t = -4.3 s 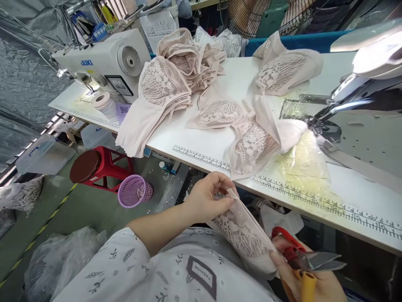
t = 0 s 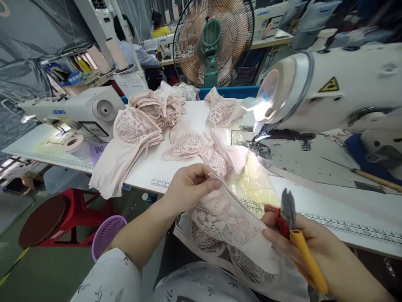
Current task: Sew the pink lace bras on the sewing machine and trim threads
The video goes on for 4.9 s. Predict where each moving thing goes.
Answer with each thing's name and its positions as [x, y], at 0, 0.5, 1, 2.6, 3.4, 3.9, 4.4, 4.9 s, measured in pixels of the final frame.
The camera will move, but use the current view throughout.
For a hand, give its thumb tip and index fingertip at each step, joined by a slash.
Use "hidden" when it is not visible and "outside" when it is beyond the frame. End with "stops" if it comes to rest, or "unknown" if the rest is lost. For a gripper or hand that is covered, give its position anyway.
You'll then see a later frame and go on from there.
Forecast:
red and yellow handled scissors: [293, 233] [262, 172] [259, 167] hidden [330, 175] stops
pink lace bra cup with side wing: [231, 226] [229, 178] [228, 177] [222, 182] [228, 192] [216, 159] [209, 165] [212, 164]
left hand: [230, 182]/[218, 181] [234, 138]/[225, 141] [238, 140]/[229, 145] [234, 142]/[222, 145] [221, 144]/[211, 147] [197, 162]/[196, 158] [183, 179]/[187, 168] [209, 195]/[213, 189]
right hand: [261, 231]/[265, 229] [250, 169]/[259, 175] [238, 156]/[244, 159] unknown

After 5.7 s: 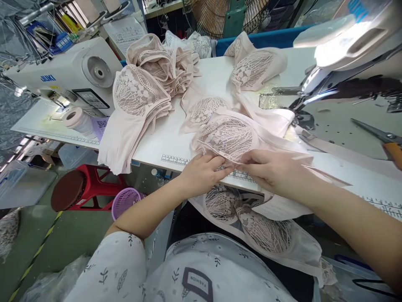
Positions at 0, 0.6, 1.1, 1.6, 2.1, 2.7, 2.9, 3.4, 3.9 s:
left hand: [220, 174]/[231, 168] [192, 161]/[205, 155] [195, 158]/[206, 152] [195, 160]/[204, 154] [196, 160]/[200, 164] [194, 160]/[200, 164] [194, 160]/[200, 164] [187, 171]/[197, 167] [180, 163]/[199, 159]

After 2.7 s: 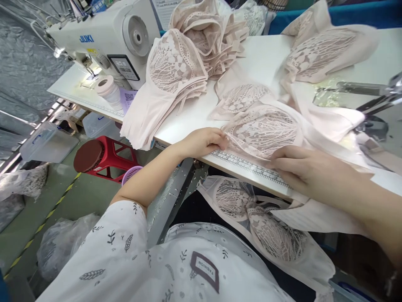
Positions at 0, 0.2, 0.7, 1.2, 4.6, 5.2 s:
pink lace bra cup with side wing: [267, 134] [266, 133] [264, 135] [263, 134] [253, 134] [264, 133]
left hand: [220, 147]/[225, 153] [219, 147]/[225, 152] [209, 156]/[220, 155] [203, 147]/[224, 147] [142, 116]/[135, 106] [217, 152]/[227, 149]
right hand: [275, 166]/[261, 168] [275, 166]/[262, 168] [278, 167]/[260, 169] [273, 167]/[262, 170] [260, 164]/[254, 165] [270, 164]/[260, 168]

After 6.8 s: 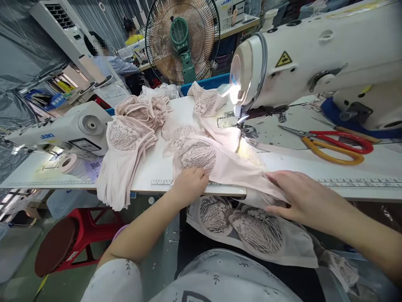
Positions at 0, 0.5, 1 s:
pink lace bra cup with side wing: [210, 161] [207, 177] [208, 271]
left hand: [201, 179]/[203, 181] [190, 190]/[198, 185] [211, 237]/[219, 243]
right hand: [269, 200]/[266, 180] [288, 189]/[269, 182] unknown

